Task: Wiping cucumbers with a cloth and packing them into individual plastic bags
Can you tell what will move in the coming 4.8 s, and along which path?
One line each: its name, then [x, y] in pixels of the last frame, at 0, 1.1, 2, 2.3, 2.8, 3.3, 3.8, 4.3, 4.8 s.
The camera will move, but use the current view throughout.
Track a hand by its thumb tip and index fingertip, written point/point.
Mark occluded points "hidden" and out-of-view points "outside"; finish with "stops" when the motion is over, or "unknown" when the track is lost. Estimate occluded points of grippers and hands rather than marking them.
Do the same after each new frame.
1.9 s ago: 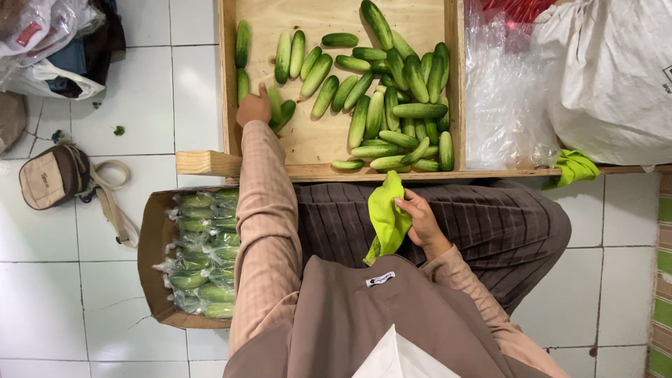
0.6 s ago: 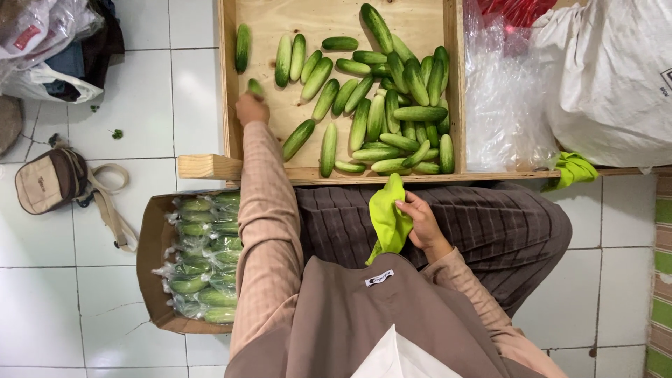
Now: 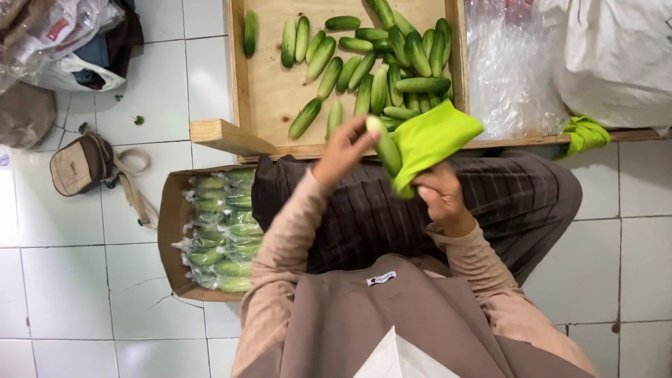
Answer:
small green cucumber: [385, 146] [377, 172] [376, 171] [385, 159] [390, 162] [394, 164] [388, 163] [395, 152] [380, 168]
lime green cloth: [430, 142] [389, 199] [401, 165] [389, 169] [404, 165] [384, 165] [384, 173] [387, 175] [379, 196]
left hand: [379, 132]/[381, 120] [371, 171]/[377, 158] [384, 175]/[371, 160] [380, 175]/[386, 165] [392, 171]/[398, 173] [379, 168]/[389, 183] [374, 169]/[387, 191] [364, 156]/[362, 142] [375, 169]/[390, 157]
right hand: [419, 186]/[411, 187] [384, 191]/[378, 177] [405, 199]/[399, 163] [379, 177]/[395, 153] [432, 149]/[418, 156] [387, 170]/[391, 153] [394, 169]/[388, 166] [398, 165]/[384, 171] [378, 185]/[377, 183]

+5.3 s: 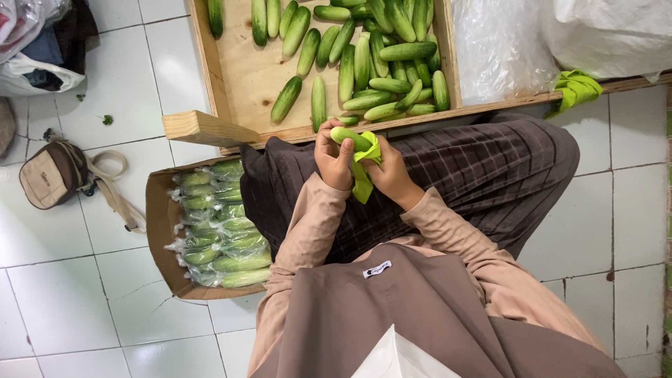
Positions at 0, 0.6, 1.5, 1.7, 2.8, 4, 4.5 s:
small green cucumber: [351, 139] [375, 140] [378, 153] [373, 157] [244, 167] [338, 146] [460, 133]
lime green cloth: [364, 163] [375, 153] [392, 163] [389, 166] [236, 139] [190, 121] [190, 121]
left hand: [350, 139]/[343, 140] [364, 138]/[372, 135] [395, 158]/[393, 138] [387, 158]/[384, 134] [264, 154]/[249, 156] [348, 146]/[344, 139] [445, 88]/[447, 80]
right hand: [364, 153]/[365, 139] [378, 148]/[377, 131] [399, 130]/[386, 134] [388, 130]/[365, 128] [229, 176]/[219, 126] [342, 164]/[334, 143] [450, 138]/[452, 129]

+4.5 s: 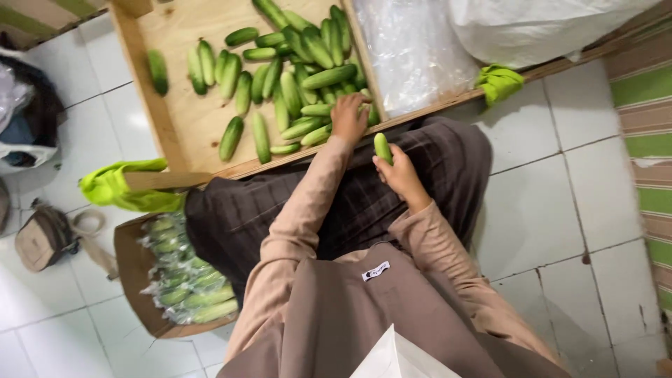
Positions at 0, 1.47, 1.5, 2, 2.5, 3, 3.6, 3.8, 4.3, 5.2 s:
small green cucumber: [383, 150] [388, 145] [388, 144] [393, 143] [395, 142] [405, 142] [324, 178] [324, 171] [308, 161] [280, 167]
clear plastic bag: hidden hidden hidden hidden [403, 99] [384, 132] [295, 165] [286, 172] [274, 165] [286, 168]
left hand: [370, 109]/[370, 101] [391, 99]/[397, 98] [392, 98]/[398, 96] [403, 119]/[401, 93] [396, 101]/[403, 94] [357, 167]/[370, 164] [298, 160]/[294, 143] [283, 157]/[281, 156] [283, 165]/[267, 164] [284, 173]/[273, 166]
right hand: [374, 157]/[378, 148] [379, 143]/[380, 139] [380, 143]/[380, 139] [384, 138]/[388, 134] [385, 137]/[389, 135] [390, 135]/[397, 131] [302, 195]/[313, 185] [300, 179]/[314, 172] [308, 166]/[300, 150] [283, 170]/[280, 155]

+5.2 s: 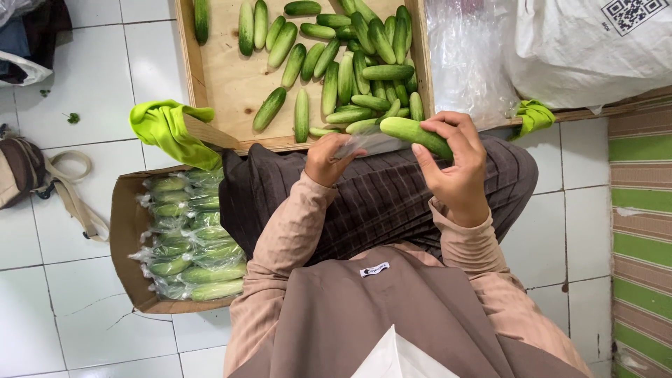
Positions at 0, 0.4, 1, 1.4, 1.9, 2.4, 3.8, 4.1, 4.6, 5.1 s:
small green cucumber: [416, 136] [409, 146] [399, 145] [369, 143] [359, 160] [366, 176] [355, 200] [353, 215] [363, 226] [354, 216]
clear plastic bag: [369, 145] [362, 146] [362, 150] [363, 159] [358, 158] [368, 160] [362, 180] [367, 194] [372, 213] [375, 204]
left hand: [365, 150]/[356, 140] [365, 149]/[361, 142] [362, 150]/[362, 139] [357, 151]/[366, 138] [340, 142]/[355, 140] [376, 173]/[376, 173] [364, 159]/[366, 182] [351, 160]/[366, 191] [394, 199]/[384, 202] [384, 172]/[377, 191]
right hand: [416, 140]/[423, 125] [408, 152]/[415, 135] [395, 152]/[399, 132] [363, 152]/[367, 132] [345, 168]/[352, 152] [370, 150]/[375, 153] [396, 173]/[399, 142] [372, 201]/[373, 168] [404, 177]/[405, 183] [420, 182]/[424, 156]

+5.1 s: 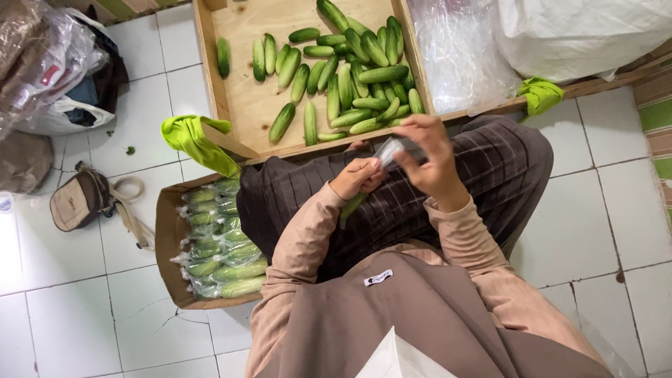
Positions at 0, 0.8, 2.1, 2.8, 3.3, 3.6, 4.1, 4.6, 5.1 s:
small green cucumber: [354, 204] hidden [399, 159] [382, 119] [382, 118] [381, 120] [389, 119] hidden hidden
clear plastic bag: [365, 185] [373, 167] [402, 158] [378, 118] [379, 116] [378, 121] [386, 119] [384, 131] [385, 132]
left hand: [377, 160]/[374, 179] [369, 169]/[372, 165] [373, 115]/[374, 116] [369, 116]/[363, 118] [370, 121]/[370, 116] [368, 122]/[372, 115] [382, 127]/[384, 116] [386, 136]/[383, 131] [389, 135]/[387, 132]
right hand: [392, 151]/[393, 128] [392, 171]/[380, 176] [377, 140]/[370, 139] [360, 132]/[358, 133] [370, 128]/[365, 129] [377, 129]/[376, 128] [388, 127]/[388, 124] [388, 126]/[386, 128] [390, 123]/[385, 117]

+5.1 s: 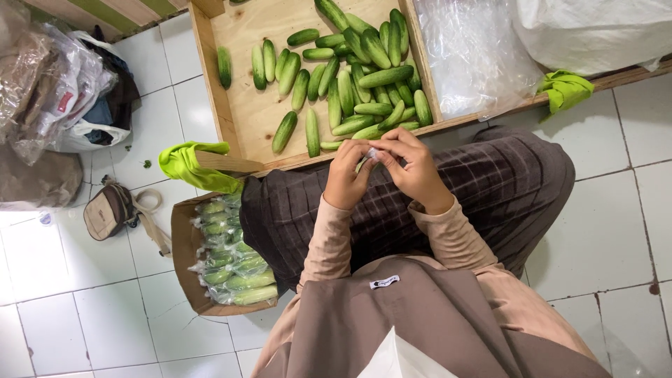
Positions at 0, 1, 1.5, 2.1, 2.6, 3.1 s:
clear plastic bag: [373, 155] [372, 157] [374, 166] [382, 179] [385, 179] [388, 177]
left hand: [378, 156]/[375, 154] [372, 154]/[374, 148] [378, 160]/[373, 157] [381, 168]/[374, 159] [385, 173]/[379, 165] [390, 169]/[387, 162]
right hand: [375, 149]/[370, 142] [375, 151]/[378, 154] [376, 158]/[374, 152] [379, 165]/[378, 165] [387, 158]/[387, 165] [398, 150]/[398, 155]

